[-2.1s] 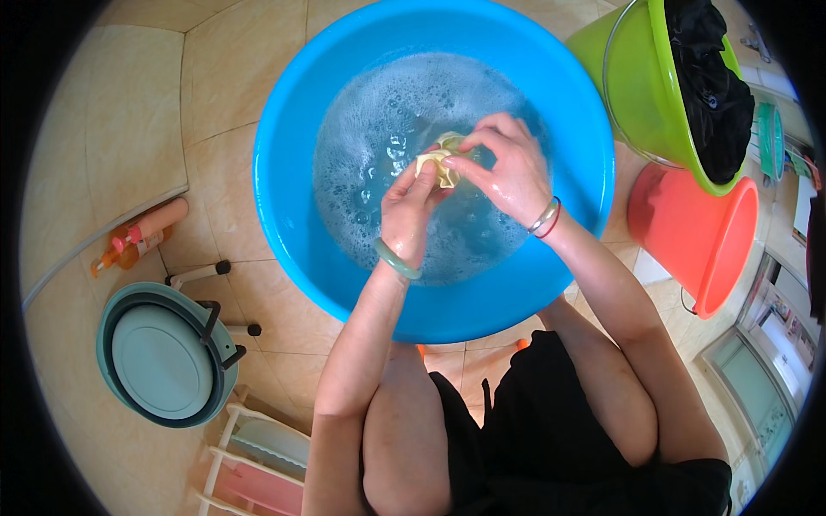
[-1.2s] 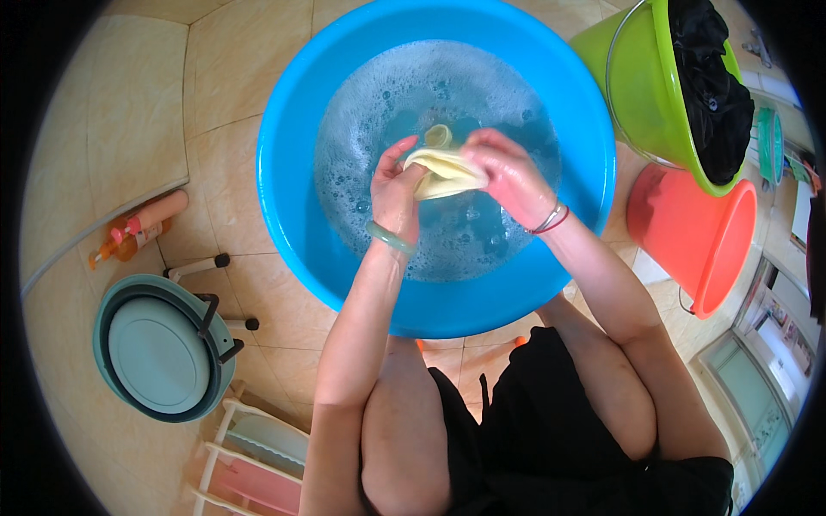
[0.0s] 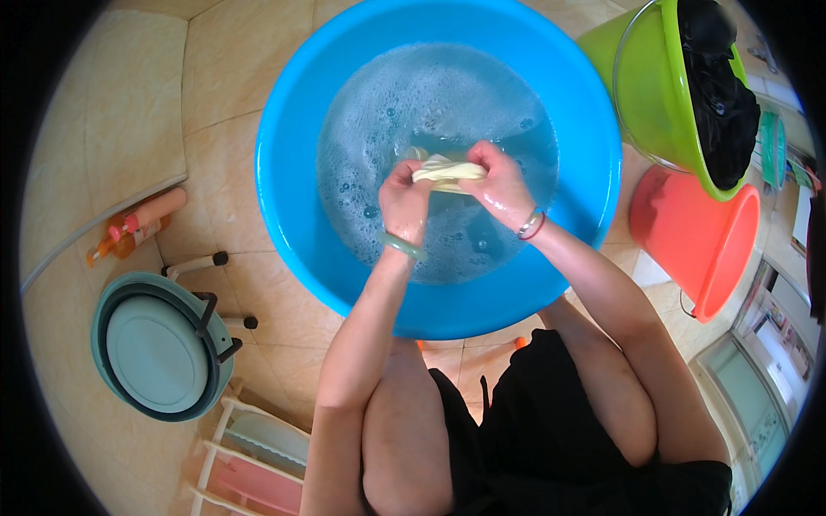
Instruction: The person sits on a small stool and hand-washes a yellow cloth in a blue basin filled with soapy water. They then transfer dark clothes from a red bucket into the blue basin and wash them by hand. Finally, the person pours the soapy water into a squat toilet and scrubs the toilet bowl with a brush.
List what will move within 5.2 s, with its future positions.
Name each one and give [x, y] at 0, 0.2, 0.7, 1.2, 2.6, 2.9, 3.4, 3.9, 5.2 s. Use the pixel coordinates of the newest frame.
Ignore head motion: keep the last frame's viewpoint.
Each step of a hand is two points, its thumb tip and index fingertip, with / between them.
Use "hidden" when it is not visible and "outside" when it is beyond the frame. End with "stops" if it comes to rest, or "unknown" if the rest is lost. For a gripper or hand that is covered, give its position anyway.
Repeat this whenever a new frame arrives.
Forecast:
pale yellow cloth: [448, 172] [457, 165] [458, 172] [442, 172] [447, 198] [435, 173] [442, 190] [442, 196] [437, 194]
left hand: [432, 173]/[433, 171] [456, 169]/[444, 171] [432, 169]/[442, 175] [425, 166]/[453, 165] [437, 168]/[452, 175] [422, 183]/[439, 180] [435, 192]/[452, 197] [420, 176]/[427, 205] [413, 162]/[434, 158]
right hand: [459, 177]/[467, 168] [468, 160]/[466, 149] [471, 155]/[458, 154] [468, 150]/[453, 157] [430, 167]/[436, 180] [411, 196]/[417, 195] [434, 171]/[444, 185] [459, 155]/[453, 139] [430, 160]/[436, 163]

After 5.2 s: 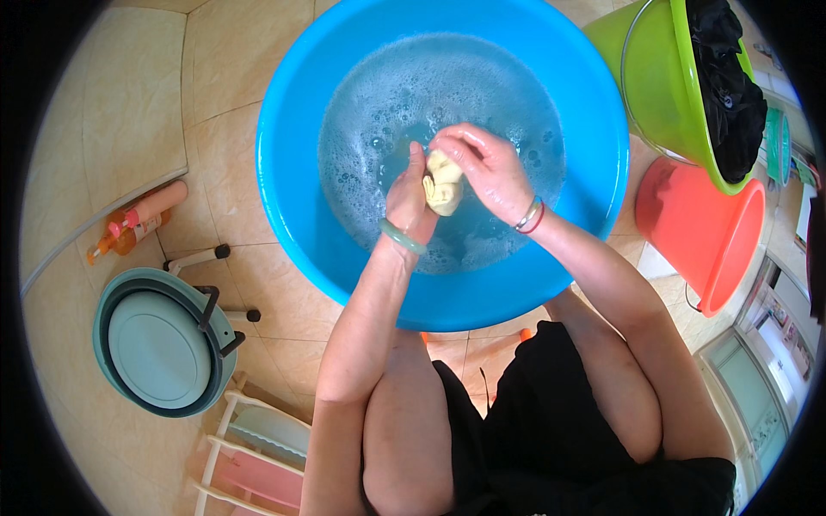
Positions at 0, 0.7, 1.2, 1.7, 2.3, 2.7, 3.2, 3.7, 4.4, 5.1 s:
pale yellow cloth: [443, 182] [455, 205] [445, 190] [434, 175] [420, 157] [435, 188] [428, 167] [430, 166] [434, 178] [451, 140]
left hand: [417, 149]/[439, 146] [427, 162]/[446, 169] [421, 166]/[440, 164] [385, 149]/[413, 147] [409, 136]/[437, 146] [425, 152]/[440, 166] [391, 148]/[410, 146] [408, 153]/[434, 150] [419, 163]/[433, 165] [469, 156]/[458, 149]
right hand: [437, 147]/[442, 150] [434, 149]/[445, 158] [412, 192]/[424, 190] [473, 148]/[455, 159] [395, 221]/[399, 217] [422, 171]/[429, 166] [475, 143]/[480, 139] [404, 187]/[415, 193] [402, 210]/[405, 204] [479, 140]/[460, 125]

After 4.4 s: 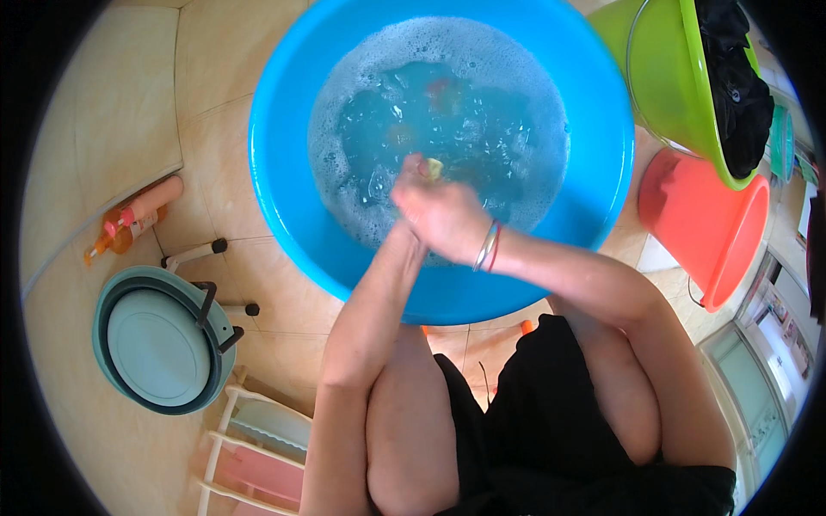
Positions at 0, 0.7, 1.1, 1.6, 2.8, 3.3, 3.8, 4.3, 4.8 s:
pale yellow cloth: [434, 170] [452, 131] [445, 136] [445, 147] [460, 149] [452, 160] [449, 158] [438, 155] [434, 165]
left hand: [419, 155]/[433, 157] [470, 148]/[459, 141] [432, 138]/[426, 138] [420, 137]/[426, 142] [454, 151]/[454, 150] [437, 154]/[443, 152] [421, 144]/[450, 150] [431, 151]/[423, 151] [411, 139]/[436, 157]
right hand: [401, 203]/[405, 198] [480, 132]/[461, 116] [463, 135]/[461, 119] [458, 152]/[456, 149] [469, 143]/[477, 131] [471, 130]/[451, 141] [482, 117]/[466, 127] [460, 117]/[463, 130] [410, 183]/[425, 181]

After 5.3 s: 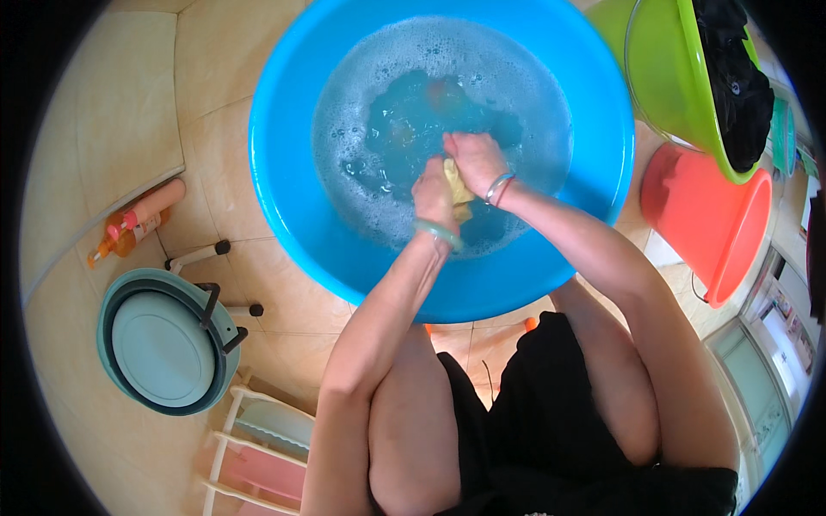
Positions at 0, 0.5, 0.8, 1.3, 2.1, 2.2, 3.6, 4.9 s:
pale yellow cloth: [456, 184] [456, 189] [455, 191] [428, 172] [440, 199] [441, 200] [408, 170] [421, 163]
left hand: [432, 158]/[450, 170] [431, 162]/[442, 168] [436, 162]/[451, 174] [433, 169]/[439, 175] [418, 161]/[434, 174] [423, 160]/[441, 172] [390, 143]/[407, 138] [405, 136]/[423, 132]
right hand: [441, 143]/[449, 155] [430, 161]/[439, 172] [442, 151]/[448, 159] [414, 183]/[421, 182] [425, 168]/[432, 172] [433, 158]/[440, 162] [397, 203]/[388, 175] [384, 249]/[395, 241]

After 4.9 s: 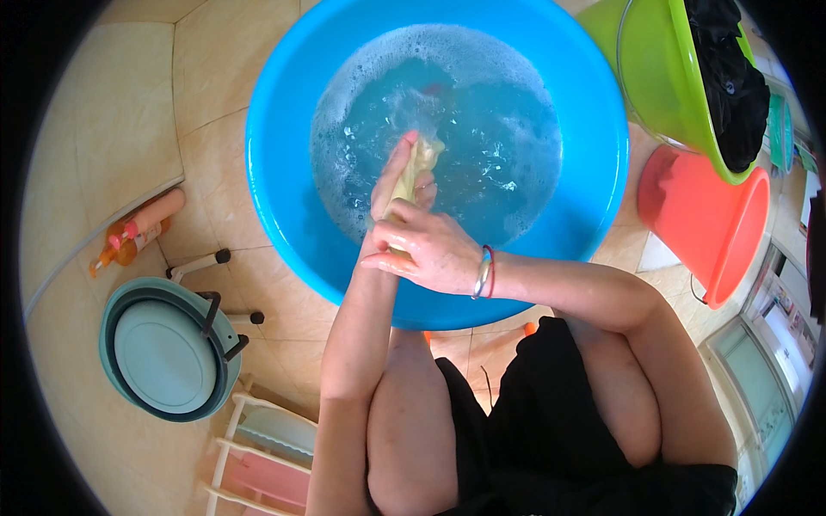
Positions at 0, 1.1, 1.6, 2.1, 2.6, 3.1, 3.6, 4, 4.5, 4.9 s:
pale yellow cloth: [414, 172] [423, 171] [432, 168] [438, 165] [435, 178] [441, 155] [426, 181] [464, 142] [456, 158] [458, 150]
left hand: [398, 145]/[416, 141] [408, 151]/[428, 145] [399, 161]/[417, 161] [406, 157]/[426, 156] [413, 158]/[434, 152] [395, 154]/[408, 148] [396, 150]/[424, 143] [462, 153]/[460, 128] [470, 145]/[396, 98] [469, 117]/[438, 101]
right hand: [379, 258]/[389, 250] [394, 218]/[399, 211] [409, 172]/[417, 172] [459, 154]/[457, 147] [377, 231]/[402, 231] [473, 136]/[474, 131] [415, 213]/[411, 197] [474, 109]/[434, 112] [436, 115]/[411, 108] [439, 103]/[437, 146]

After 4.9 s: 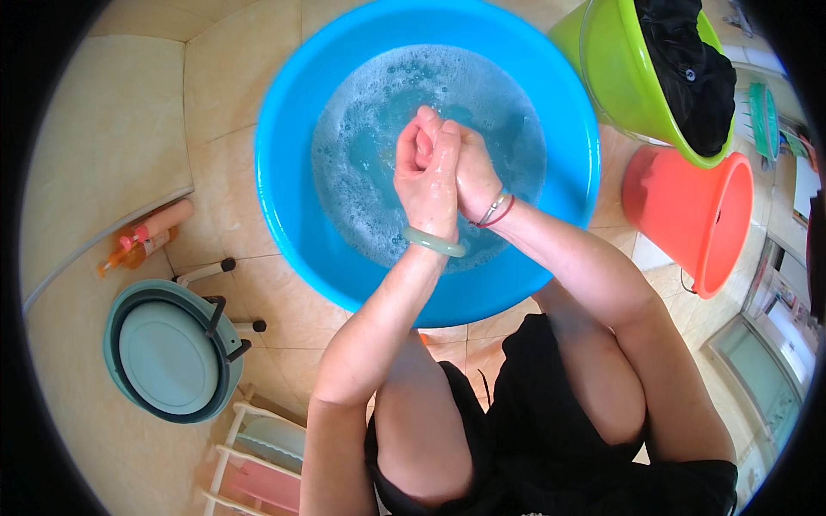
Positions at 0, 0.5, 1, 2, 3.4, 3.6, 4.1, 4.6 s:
pale yellow cloth: [442, 153] [442, 142] [678, 91] [695, 80] [695, 80] [695, 80] [695, 80] hidden
red plastic bucket: [689, 213] [689, 213] [689, 213] [689, 213] [690, 206] [683, 219] [726, 268] [698, 193]
left hand: [449, 125]/[426, 114] [386, 99]/[438, 96] [684, 83]/[654, 53] [693, 120]/[669, 90] [674, 198]/[672, 161] [643, 190]/[642, 160] [659, 229]/[644, 198] [525, 196]/[549, 191]
right hand: [425, 115]/[424, 152] [474, 86]/[435, 97] [695, 93]/[681, 71] [764, 179]/[732, 129] [711, 258]/[706, 253] [709, 279]/[711, 273] [760, 350]/[756, 356] [806, 297]/[788, 299]

